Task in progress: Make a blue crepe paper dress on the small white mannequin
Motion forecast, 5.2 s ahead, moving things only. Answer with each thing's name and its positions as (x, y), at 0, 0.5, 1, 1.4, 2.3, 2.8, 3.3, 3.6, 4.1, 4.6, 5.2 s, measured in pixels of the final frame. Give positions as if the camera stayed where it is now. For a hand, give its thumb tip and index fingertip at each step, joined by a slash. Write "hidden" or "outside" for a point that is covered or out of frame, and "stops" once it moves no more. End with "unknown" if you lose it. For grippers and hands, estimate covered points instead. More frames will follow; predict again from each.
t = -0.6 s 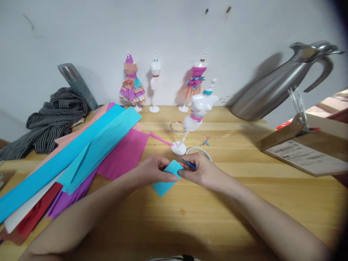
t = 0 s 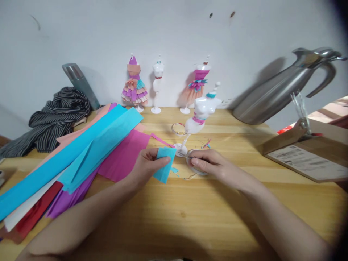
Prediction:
light blue crepe paper piece: (165, 164) (168, 169) (169, 171) (169, 171) (169, 172) (169, 172) (168, 172) (168, 171) (169, 177) stops
blue thread snips: (185, 156) (183, 162) (182, 163) (183, 164) (183, 163) (183, 162) (182, 162) (182, 164) (181, 167) stops
left hand: (174, 159)/(167, 163) (179, 166)/(173, 170) (179, 168)/(173, 172) (179, 167)/(175, 170) (178, 168)/(172, 171) (178, 168)/(173, 171) (176, 163)/(175, 166) (175, 164)/(173, 169) (177, 169)/(172, 176) (177, 169)/(171, 177) (178, 169)/(174, 176)
right hand: (189, 160)/(200, 171) (183, 165)/(192, 175) (183, 165)/(190, 176) (183, 164)/(189, 175) (185, 165)/(192, 176) (185, 163)/(194, 175) (184, 162)/(194, 175) (183, 164)/(190, 177) (180, 166)/(186, 178) stops

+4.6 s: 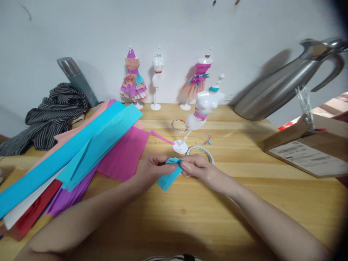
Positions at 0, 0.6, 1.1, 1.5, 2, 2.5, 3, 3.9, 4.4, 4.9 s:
light blue crepe paper piece: (169, 175) (170, 174) (170, 175) (170, 176) (169, 176) (166, 164) (205, 146) (224, 123) (210, 115) (218, 125)
blue thread snips: (181, 164) (182, 164) (182, 164) (181, 164) (182, 157) (182, 182) stops
narrow blue paper offcut: hidden hidden hidden hidden (178, 153) (167, 182) stops

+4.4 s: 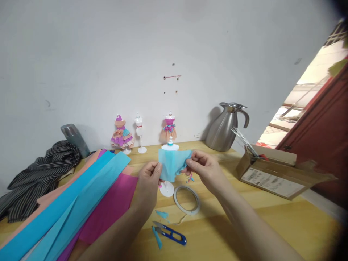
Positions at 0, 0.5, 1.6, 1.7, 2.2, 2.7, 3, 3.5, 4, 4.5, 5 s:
light blue crepe paper piece: (173, 164) (178, 172) (177, 168) (178, 171) (175, 169) (171, 162) (172, 163) (179, 169) (178, 178) (176, 170) (175, 171)
left hand: (163, 163)/(162, 171) (166, 170)/(163, 168) (155, 160)/(156, 156) (155, 163)/(155, 159) (153, 161)/(153, 157) (151, 158)/(154, 156) (151, 158)/(154, 153) (153, 161)/(147, 143) (149, 165)/(148, 146) (149, 177)/(152, 164) (153, 173)/(157, 170)
right hand: (185, 160)/(187, 163) (181, 166)/(193, 172) (193, 158)/(189, 155) (194, 161)/(191, 157) (197, 162)/(193, 162) (188, 160)/(188, 157) (191, 162)/(192, 159) (209, 161)/(199, 154) (214, 173)/(195, 142) (207, 175)/(198, 163) (209, 161)/(206, 160)

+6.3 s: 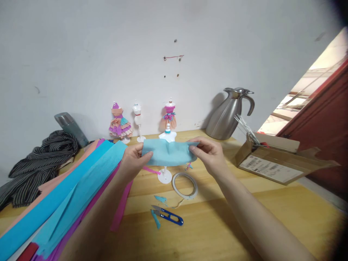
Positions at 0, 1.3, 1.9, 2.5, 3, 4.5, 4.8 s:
left hand: (155, 153)/(155, 152) (147, 148)/(150, 141) (151, 145)/(151, 144) (155, 151)/(152, 152) (152, 151)/(156, 144) (156, 150)/(155, 151) (155, 149)/(155, 150)
right hand: (190, 148)/(188, 146) (194, 144)/(191, 142) (187, 142)/(186, 143) (188, 146)/(189, 146) (189, 146)/(190, 146) (185, 140)/(186, 141) (186, 140)/(185, 142)

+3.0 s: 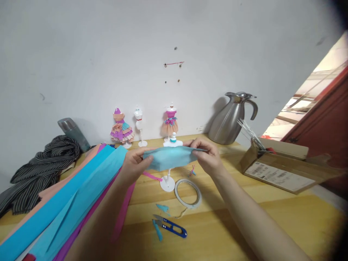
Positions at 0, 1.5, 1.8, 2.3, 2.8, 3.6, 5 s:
light blue crepe paper piece: (170, 158) (170, 159) (170, 158) (171, 160) (173, 160) (171, 169) (176, 165)
left hand: (153, 158)/(157, 150) (157, 156)/(156, 158) (156, 156)/(157, 157) (161, 161)/(162, 155) (158, 159)/(160, 162) (171, 175)/(166, 164) (168, 164)/(170, 160)
right hand: (191, 152)/(193, 153) (187, 147)/(188, 148) (188, 147)/(188, 148) (186, 150)/(186, 149) (187, 150)/(186, 151) (181, 171)/(179, 161) (183, 161)/(184, 163)

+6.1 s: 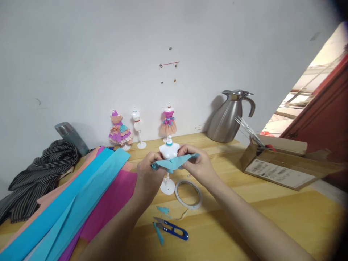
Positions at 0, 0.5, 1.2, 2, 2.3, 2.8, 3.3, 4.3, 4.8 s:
left hand: (164, 164)/(160, 169) (168, 162)/(159, 166) (166, 161)/(158, 165) (167, 162)/(160, 165) (167, 161)/(160, 165) (165, 160)/(157, 163) (165, 160)/(159, 164) (167, 160)/(161, 163) (168, 162)/(159, 158)

